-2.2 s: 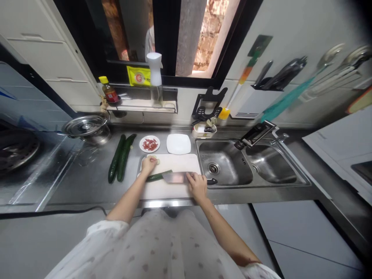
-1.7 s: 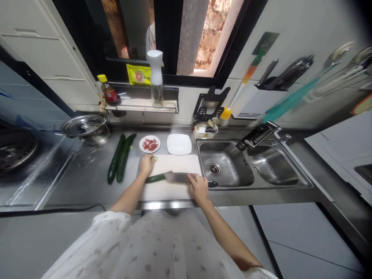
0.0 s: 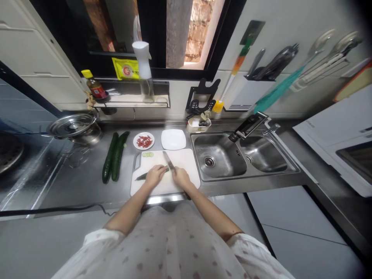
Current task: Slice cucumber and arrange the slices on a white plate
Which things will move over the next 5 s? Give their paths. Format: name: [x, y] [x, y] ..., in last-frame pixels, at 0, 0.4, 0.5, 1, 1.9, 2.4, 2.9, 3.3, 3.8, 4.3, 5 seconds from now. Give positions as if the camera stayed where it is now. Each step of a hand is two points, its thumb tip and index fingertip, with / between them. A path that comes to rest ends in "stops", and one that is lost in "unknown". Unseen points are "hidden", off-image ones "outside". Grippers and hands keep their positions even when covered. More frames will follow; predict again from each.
kitchen knife with black handle: [172, 167] [171, 167] [171, 167] [172, 170] [172, 173] [174, 177] [172, 174] [171, 171] [173, 176] [170, 171] [172, 174]
right hand: [175, 171]/[174, 171] [173, 172]/[173, 171] [173, 172]/[173, 171] [175, 175]/[174, 173] [175, 176]/[173, 175] [177, 181]/[175, 180] [175, 177]/[173, 175] [173, 175]/[172, 173] [176, 179]/[174, 178] [173, 175]/[171, 173] [175, 178]/[173, 177]

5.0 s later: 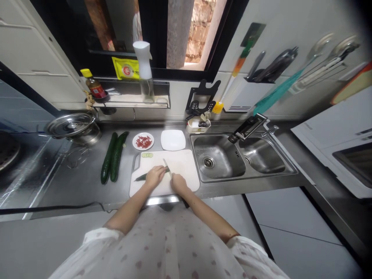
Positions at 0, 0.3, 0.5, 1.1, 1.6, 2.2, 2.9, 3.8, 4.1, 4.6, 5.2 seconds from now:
kitchen knife with black handle: [171, 175] [170, 173] [168, 170] [171, 175] [169, 170] [168, 168] [178, 177] [181, 174] [180, 175] [183, 174] [183, 170]
thin cucumber slice: hidden hidden hidden hidden hidden hidden hidden [169, 168] [159, 162] [153, 153] [152, 155]
left hand: [165, 171]/[167, 168] [164, 171]/[167, 169] [164, 171]/[167, 169] [164, 171]/[167, 169] [164, 171]/[168, 168] [164, 171]/[167, 168] [162, 167]/[162, 164] [169, 169]/[169, 168] [159, 162]/[159, 161] [152, 155]/[153, 152] [150, 156]/[150, 156]
right hand: [174, 179]/[172, 177] [173, 177]/[171, 175] [171, 173]/[170, 171] [174, 179]/[172, 177] [172, 174]/[170, 172] [170, 172]/[169, 170] [182, 180]/[180, 180] [184, 176]/[177, 168] [187, 177]/[180, 170] [188, 176]/[183, 169] [188, 175]/[183, 170]

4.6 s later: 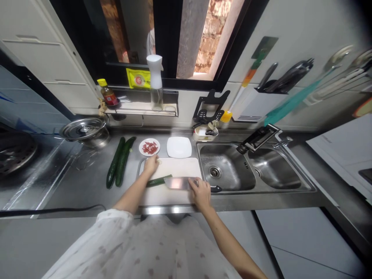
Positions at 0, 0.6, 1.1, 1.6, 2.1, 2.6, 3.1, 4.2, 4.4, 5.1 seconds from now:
kitchen knife with black handle: [188, 184] [188, 180] [182, 180] [177, 180] [176, 180] [175, 180] [176, 183] [176, 184] [177, 186] [174, 181]
left hand: [157, 162]/[158, 159] [156, 163]/[156, 162] [167, 177]/[169, 175] stops
right hand: [194, 187]/[188, 179] [193, 186]/[188, 180] [183, 182]/[181, 185] [179, 183]/[177, 184] [178, 184]/[177, 184] [178, 184]/[177, 183] [178, 187]/[177, 186] [179, 188]/[177, 187] [180, 190]/[178, 189] [178, 186]/[176, 185]

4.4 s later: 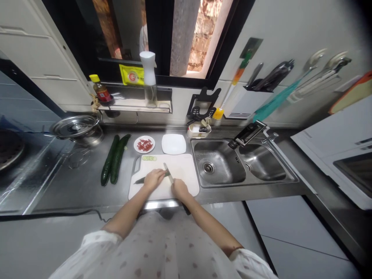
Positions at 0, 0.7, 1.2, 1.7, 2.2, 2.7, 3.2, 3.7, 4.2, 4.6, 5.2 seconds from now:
kitchen knife with black handle: [172, 181] [170, 176] [171, 177] [171, 179] [170, 178] [168, 172] [172, 182] [168, 172] [168, 173] [172, 181] [170, 177]
right hand: [175, 184]/[173, 183] [173, 181]/[171, 180] [173, 181]/[172, 180] [174, 182]/[172, 181] [173, 182]/[172, 181] [171, 177]/[170, 176] [174, 185]/[173, 184] [170, 176]/[169, 175] [171, 177]/[170, 176] [174, 185]/[173, 184] [173, 181]/[171, 180]

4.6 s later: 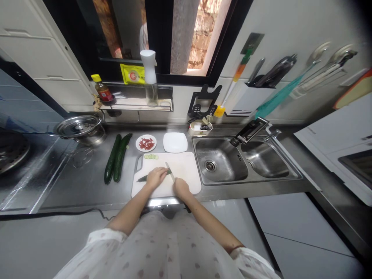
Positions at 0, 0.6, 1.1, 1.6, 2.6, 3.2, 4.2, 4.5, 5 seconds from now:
kitchen knife with black handle: [174, 179] [172, 175] [170, 170] [175, 182] [182, 177] [182, 180] [184, 178] [185, 178] [182, 172]
thin cucumber slice: hidden hidden hidden hidden [172, 173] [169, 171] [158, 157] stops
left hand: [166, 172]/[168, 170] [166, 172]/[168, 170] [166, 173]/[169, 170] [166, 172]/[169, 170] [166, 167]/[167, 166] [168, 171]/[167, 171] [158, 157]/[156, 157] [156, 158]/[155, 158] [163, 170]/[164, 170]
right hand: [176, 183]/[175, 182] [175, 179]/[173, 178] [172, 173]/[171, 173] [178, 187]/[177, 186] [187, 179]/[182, 172] [187, 182]/[182, 175] [191, 182]/[185, 174] [191, 182]/[186, 175] [184, 174]/[182, 178]

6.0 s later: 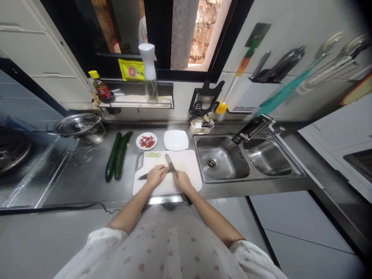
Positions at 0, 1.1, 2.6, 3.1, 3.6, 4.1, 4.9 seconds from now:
right hand: [176, 174]/[174, 174] [174, 173]/[174, 173] [177, 179]/[176, 180] [175, 175]/[173, 175] [178, 181]/[176, 181] [175, 177]/[174, 176] [176, 180]/[175, 180]

